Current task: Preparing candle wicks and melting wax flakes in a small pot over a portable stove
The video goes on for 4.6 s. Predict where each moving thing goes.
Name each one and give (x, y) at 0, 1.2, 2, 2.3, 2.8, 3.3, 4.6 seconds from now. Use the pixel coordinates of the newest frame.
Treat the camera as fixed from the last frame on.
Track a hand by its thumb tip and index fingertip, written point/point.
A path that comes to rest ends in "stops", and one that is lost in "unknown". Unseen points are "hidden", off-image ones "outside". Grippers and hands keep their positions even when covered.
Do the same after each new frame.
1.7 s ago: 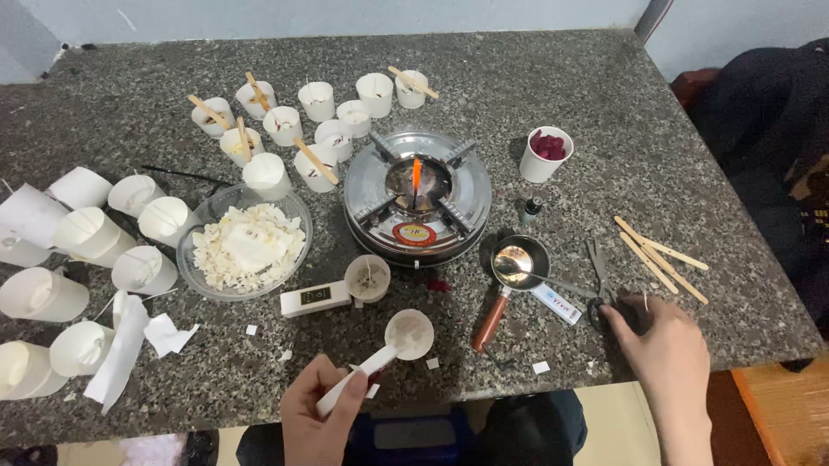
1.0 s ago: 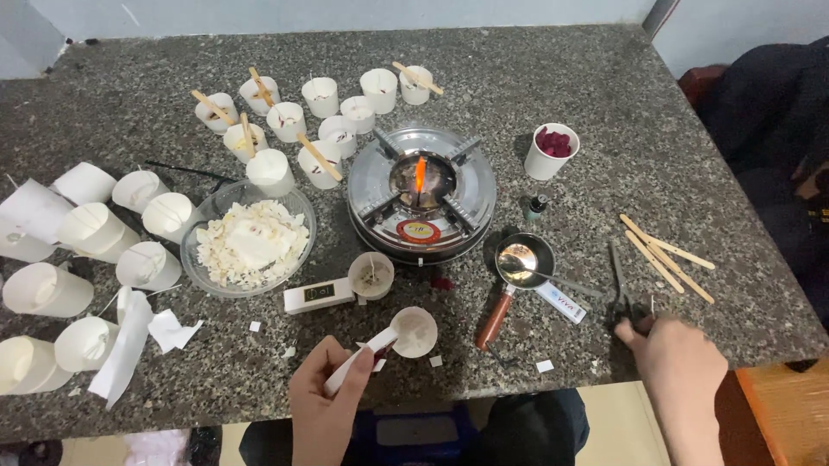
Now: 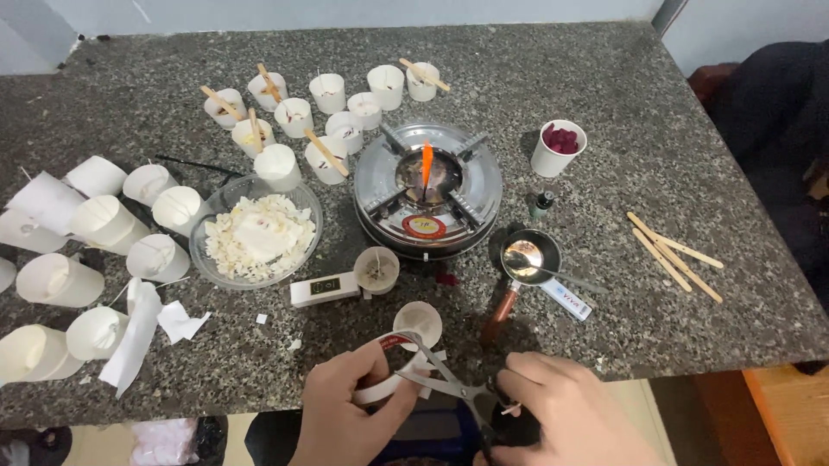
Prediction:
roll of white tape: (389, 368) (241, 333) (247, 338) stops
black-handled scissors: (464, 392) (470, 370) (473, 391) (629, 315) (643, 286) (631, 277) (631, 277)
candle wick: (510, 408) (514, 405) (510, 418) (576, 367) (671, 293) hidden (500, 380)
small piece of white tape: (437, 357) (416, 331) (439, 360) (416, 355) (426, 357) (440, 352) (450, 352)
left hand: (422, 369)/(373, 396) (274, 327)/(260, 353) (434, 349)/(427, 349) (407, 347)/(412, 343) (417, 346)/(421, 359) (429, 342)/(438, 357) (444, 359)/(455, 359)
right hand: (491, 454)/(524, 410) (494, 422)/(527, 401) (494, 435)/(524, 412) (626, 344)/(642, 350) (632, 308)/(655, 316) (648, 315)/(632, 344) (456, 363)/(480, 364)

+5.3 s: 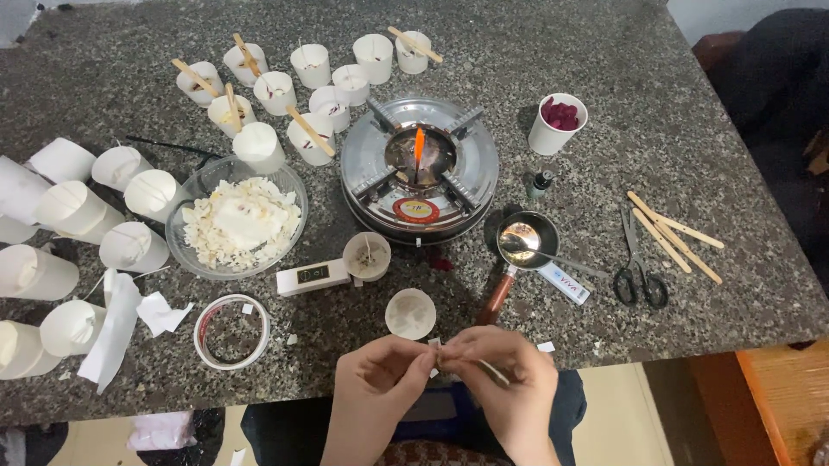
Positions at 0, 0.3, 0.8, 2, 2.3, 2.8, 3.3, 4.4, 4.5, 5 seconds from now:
candle wick: (492, 371) (472, 342) (413, 313) (414, 315) (415, 315) (415, 315) (413, 315) hidden hidden (410, 316)
small piece of white tape: (435, 347) (405, 357) hidden (304, 314) stops
wooden craft stick: (662, 241) (662, 241) (662, 241) (662, 241) (662, 241) (662, 241) (665, 240) (416, 322) stops
left hand: (433, 352)/(444, 355) (401, 365)/(405, 357) (298, 302)/(300, 297) (425, 341)/(392, 296) (431, 347)/(392, 297) (415, 337)/(405, 305) (408, 326)/(412, 309) (413, 316)/(410, 314) (410, 313)/(409, 315) (416, 325)/(421, 305)
right hand: (450, 362)/(467, 359) (443, 336)/(452, 330) (416, 315)/(407, 309) (425, 311)/(417, 298) (460, 322)/(470, 285) (678, 264)/(685, 261) (683, 273)/(693, 272) (430, 359)/(419, 360) (429, 359)/(420, 360) (430, 353)/(419, 352)

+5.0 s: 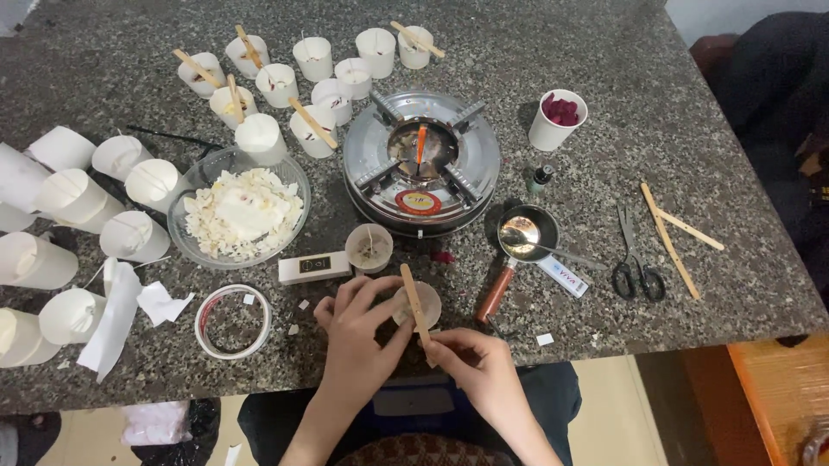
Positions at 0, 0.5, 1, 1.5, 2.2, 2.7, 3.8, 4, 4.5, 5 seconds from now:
small steel pot with wooden handle: (527, 233) (527, 233) (527, 233) (527, 233) (527, 233) (527, 233) (527, 233) (529, 231) (526, 266) (500, 276)
metal spoon: (553, 251) (553, 251) (553, 251) (553, 251) (553, 251) (553, 251) (553, 251) (553, 251) (568, 264) (537, 265)
left hand: (415, 315)/(420, 296) (423, 336)/(392, 281) (413, 313)/(406, 310) (417, 314)/(412, 307) (420, 305)/(417, 298) (413, 302)/(411, 295) (369, 332)/(366, 321) (422, 313)/(425, 304) (545, 266)/(551, 234) (575, 271)/(566, 264)
right hand: (428, 343)/(417, 343) (424, 338)/(424, 341) (422, 342)/(423, 346) (425, 341)/(426, 343) (429, 335)/(428, 339) (423, 332)/(424, 338) (501, 307)/(508, 324) (484, 281)/(495, 311) (515, 339)/(532, 366) (508, 352)/(520, 366)

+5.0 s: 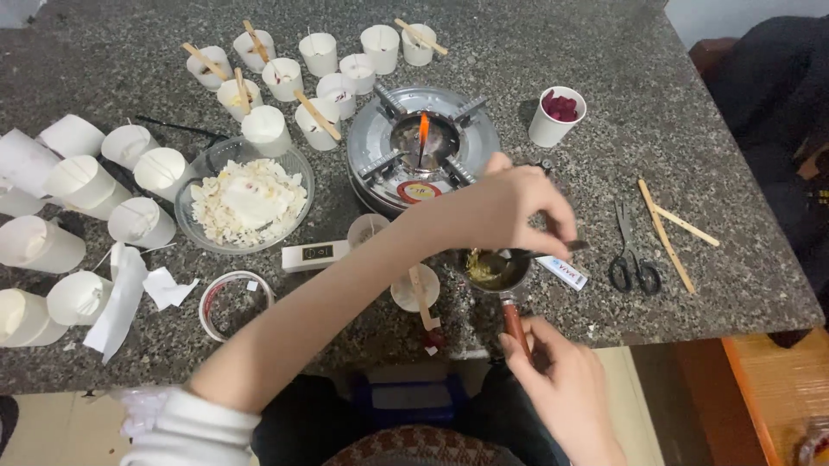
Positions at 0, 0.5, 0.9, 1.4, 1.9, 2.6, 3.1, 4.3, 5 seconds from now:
small steel pot with wooden handle: (497, 265) (469, 261) (458, 261) (452, 262) (448, 263) (444, 265) (443, 263) (445, 257) (478, 251)
metal spoon: (534, 252) (452, 257) (436, 260) (422, 260) (415, 262) (410, 264) (406, 263) (418, 267) (472, 271)
left hand: (570, 259)/(562, 253) (458, 260)/(463, 255) (426, 259)/(432, 259) (406, 259)/(416, 260) (397, 262)/(407, 261) (394, 263)/(401, 258) (390, 261)/(396, 257) (396, 263)/(403, 263) (463, 278)/(455, 303)
right hand: (505, 341)/(516, 355) (480, 336)/(485, 340) (477, 336)/(482, 332) (472, 335)/(479, 328) (471, 342)/(480, 327) (470, 343)/(481, 327) (471, 345)/(482, 325) (472, 335)/(482, 322) (495, 310)/(502, 315)

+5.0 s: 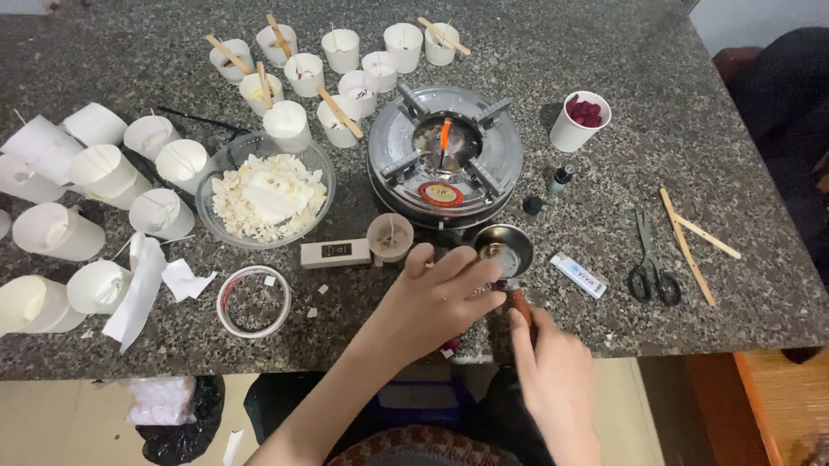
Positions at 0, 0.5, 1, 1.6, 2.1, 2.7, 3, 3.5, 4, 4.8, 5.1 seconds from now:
small steel pot with wooden handle: (501, 254) (514, 238) stops
dark red rose petal: hidden hidden hidden hidden hidden hidden hidden hidden hidden (610, 74) (517, 222)
left hand: (490, 282)/(481, 306) (488, 273)/(504, 275) (437, 253)/(452, 235) (429, 268)/(433, 247) (385, 305)/(398, 300) (390, 305)/(398, 297) (391, 306)/(397, 295) (390, 304)/(398, 295) (392, 303)/(398, 295) (391, 303)/(397, 295) (410, 303)/(417, 281)
right hand: (516, 315)/(521, 319) (524, 298)/(526, 301) (507, 317)/(537, 283) (565, 281)/(588, 265) (575, 91)/(591, 103) (598, 99)/(598, 86) (588, 89)/(593, 99) (571, 110)/(576, 100) (580, 99)/(581, 105) (613, 70)/(595, 80) (523, 212)/(520, 218)

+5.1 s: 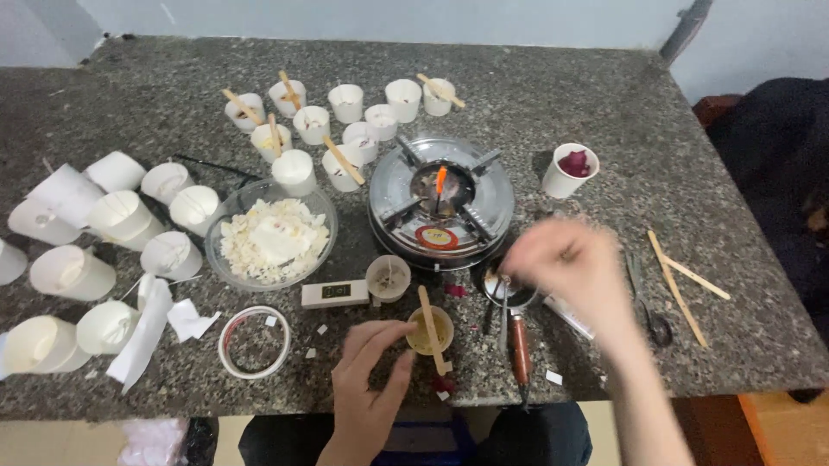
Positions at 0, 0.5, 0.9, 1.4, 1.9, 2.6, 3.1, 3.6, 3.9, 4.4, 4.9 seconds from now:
black-handled scissors: (645, 308) (645, 308) (642, 303) (639, 300) (648, 313) (440, 415) (440, 405) (438, 406) (436, 404) (439, 402) (469, 396)
dark red rose petal: (508, 271) (440, 359) (426, 348) (412, 334) (415, 335) (411, 341) (416, 344) (417, 345) (414, 345) (417, 343) (458, 325)
left hand: (407, 349)/(413, 326) (431, 361)/(433, 355) (416, 349)/(418, 347) (402, 335)/(403, 333) (406, 335)/(408, 334) (403, 340)/(396, 352) (408, 344)/(405, 356) (410, 344)/(405, 357) (409, 343)/(402, 357) (413, 343)/(408, 355) (454, 320)/(454, 319)
right hand: (513, 261)/(510, 267) (497, 343)/(498, 370) (572, 142)/(568, 150) (653, 328)/(660, 321) (652, 344)/(665, 348) (431, 446)/outside (425, 409)/(443, 444) (422, 412)/(442, 445) (419, 416)/(439, 446) (422, 414)/(445, 449) (450, 407)/(471, 441)

